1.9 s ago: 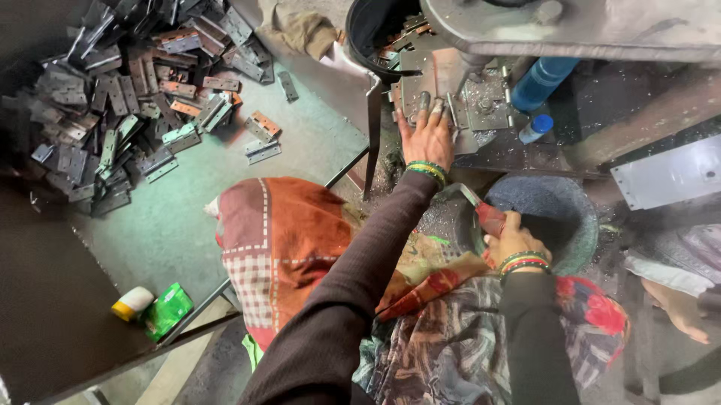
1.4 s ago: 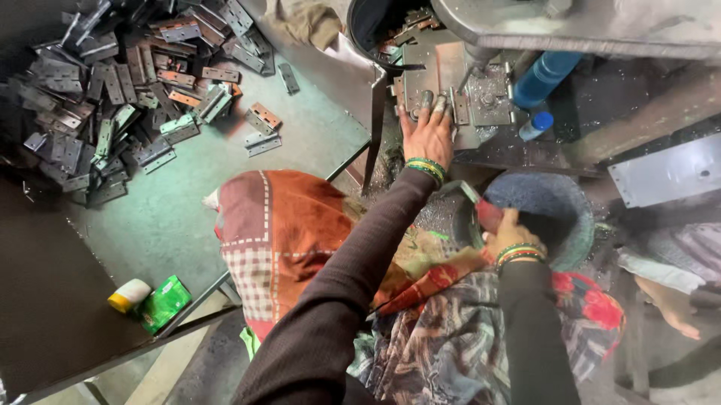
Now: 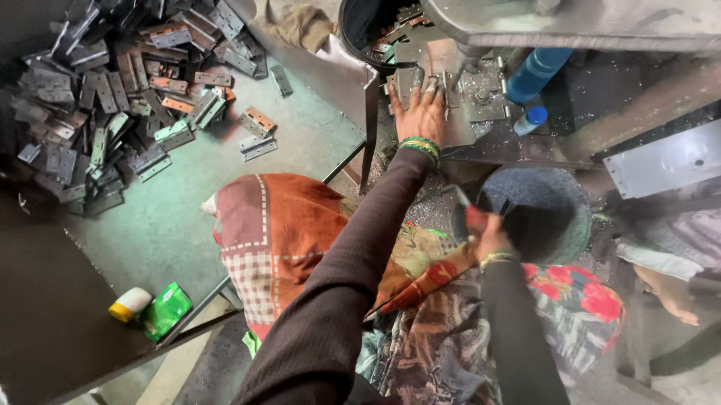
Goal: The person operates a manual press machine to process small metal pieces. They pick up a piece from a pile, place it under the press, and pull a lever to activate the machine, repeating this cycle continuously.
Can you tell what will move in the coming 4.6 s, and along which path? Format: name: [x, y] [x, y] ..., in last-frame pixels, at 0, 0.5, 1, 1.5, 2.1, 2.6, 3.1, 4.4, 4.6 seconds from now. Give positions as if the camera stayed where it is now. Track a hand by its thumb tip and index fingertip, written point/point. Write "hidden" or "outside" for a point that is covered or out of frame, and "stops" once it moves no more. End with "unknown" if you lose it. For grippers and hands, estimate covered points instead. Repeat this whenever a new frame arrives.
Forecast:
steel hinge with coppery sheen: [444, 90] [442, 79] [446, 59] stops
silver steel hinge: [258, 147] [258, 147] [258, 147] [258, 147] [286, 143] [304, 139] [427, 139] [440, 115] [441, 113]
left hand: [432, 108]/[438, 87] [434, 105]/[437, 80] [438, 119]/[436, 102] [412, 155]/[414, 127] [257, 132]/[250, 130] [292, 143]/[282, 130] [419, 158]/[397, 146] [450, 129]/[437, 102] [449, 128]/[436, 105]
right hand: [470, 239]/[492, 212] [483, 235]/[504, 216] [479, 240]/[499, 214] [483, 235]/[504, 211] [481, 237]/[502, 214] [481, 237]/[501, 214] [482, 240]/[501, 218] [479, 242]/[499, 221] [483, 247]/[504, 223]

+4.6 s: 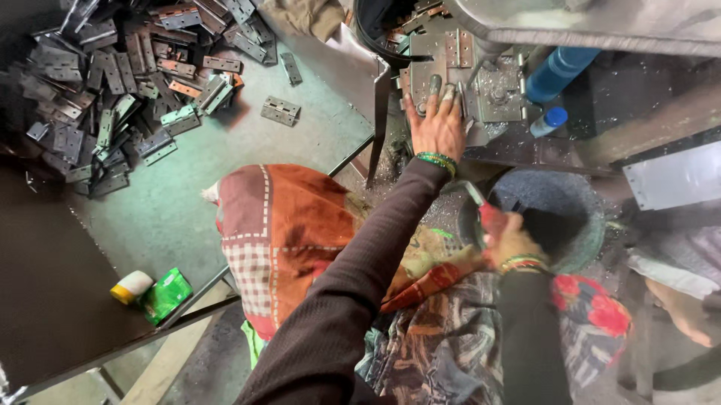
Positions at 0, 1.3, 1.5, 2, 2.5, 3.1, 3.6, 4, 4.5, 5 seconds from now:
silver steel hinge: [457, 101] [460, 83] [459, 77] [463, 80] [467, 47] [505, 151] [521, 132] [493, 122] [467, 95] [453, 75]
left hand: [464, 120]/[452, 94] [447, 101]/[454, 75] [445, 98]/[455, 72] [453, 89]/[459, 71] [449, 84]/[457, 63] [461, 152]/[470, 133] [486, 135]/[479, 112] [473, 138]/[468, 106] [464, 111]/[452, 85] [443, 101]/[451, 72]
right hand: [489, 245]/[513, 221] [478, 244]/[502, 216] [487, 234]/[507, 213] [482, 243]/[504, 220] [477, 236]/[497, 215] [486, 234]/[510, 214] [483, 233]/[504, 215] [487, 237]/[507, 218] [475, 240]/[499, 213] [476, 239]/[499, 214]

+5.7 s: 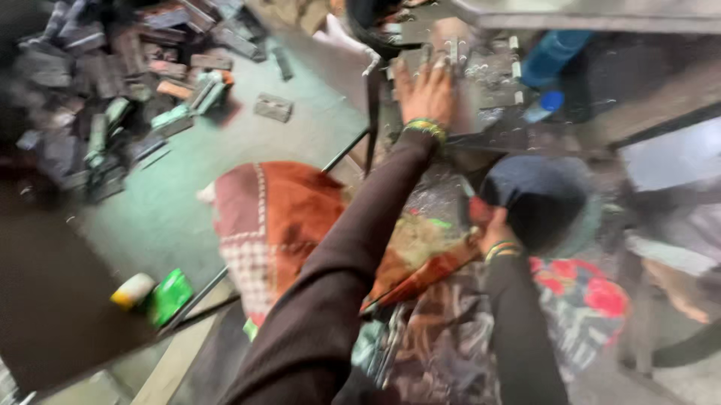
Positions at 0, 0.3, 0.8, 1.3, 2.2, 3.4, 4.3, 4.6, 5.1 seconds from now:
press lever with red handle: [480, 211] [487, 222] [493, 225] [490, 223] [491, 225] [489, 221] [484, 223] [495, 215] [487, 227]
open steel hinge: [273, 107] [273, 107] [273, 107] [268, 109] [330, 151] [440, 107] [443, 100] [452, 106] [444, 111]
left hand: [441, 107]/[444, 84] [441, 114]/[447, 89] [398, 154]/[405, 135] [290, 108]/[285, 98] [331, 148]/[322, 128] [438, 127]/[432, 99] [451, 118]/[449, 90] [450, 122]/[449, 103] [449, 126]/[448, 101]
right hand: [474, 244]/[494, 220] [482, 242]/[504, 221] [486, 241]/[510, 220] [482, 238]/[505, 219] [482, 241]/[505, 222] [484, 241]/[508, 224] [480, 243]/[501, 224] [490, 236]/[514, 219] [483, 243]/[504, 222]

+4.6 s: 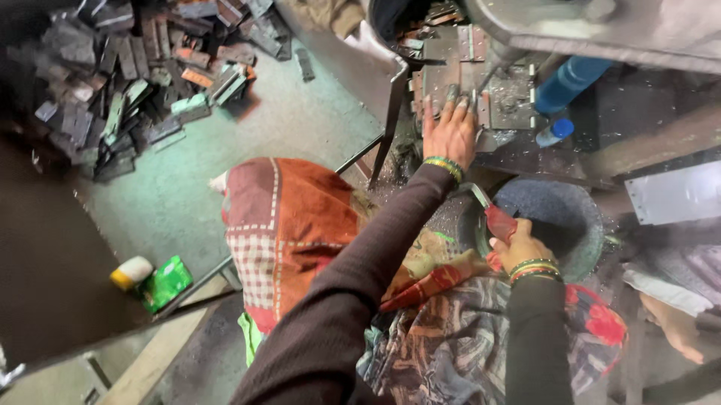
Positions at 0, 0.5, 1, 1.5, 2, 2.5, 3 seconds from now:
press lever with red handle: [500, 223] [490, 235] [491, 224] [485, 238] [490, 233] [502, 228] [500, 230]
open steel hinge: [478, 109] [469, 113] [472, 101] [465, 117] [470, 100] [469, 96] [469, 89]
left hand: [466, 128]/[467, 109] [465, 132]/[466, 108] [462, 133]/[464, 109] [464, 136]/[463, 110] [458, 115]/[464, 94] [460, 118]/[465, 97] [458, 109]/[463, 87]
right hand: [494, 243]/[519, 228] [486, 250]/[507, 231] [482, 244]/[506, 232] [477, 258]/[504, 236] [485, 250]/[508, 229] [502, 251]/[524, 235] [498, 252]/[521, 234]

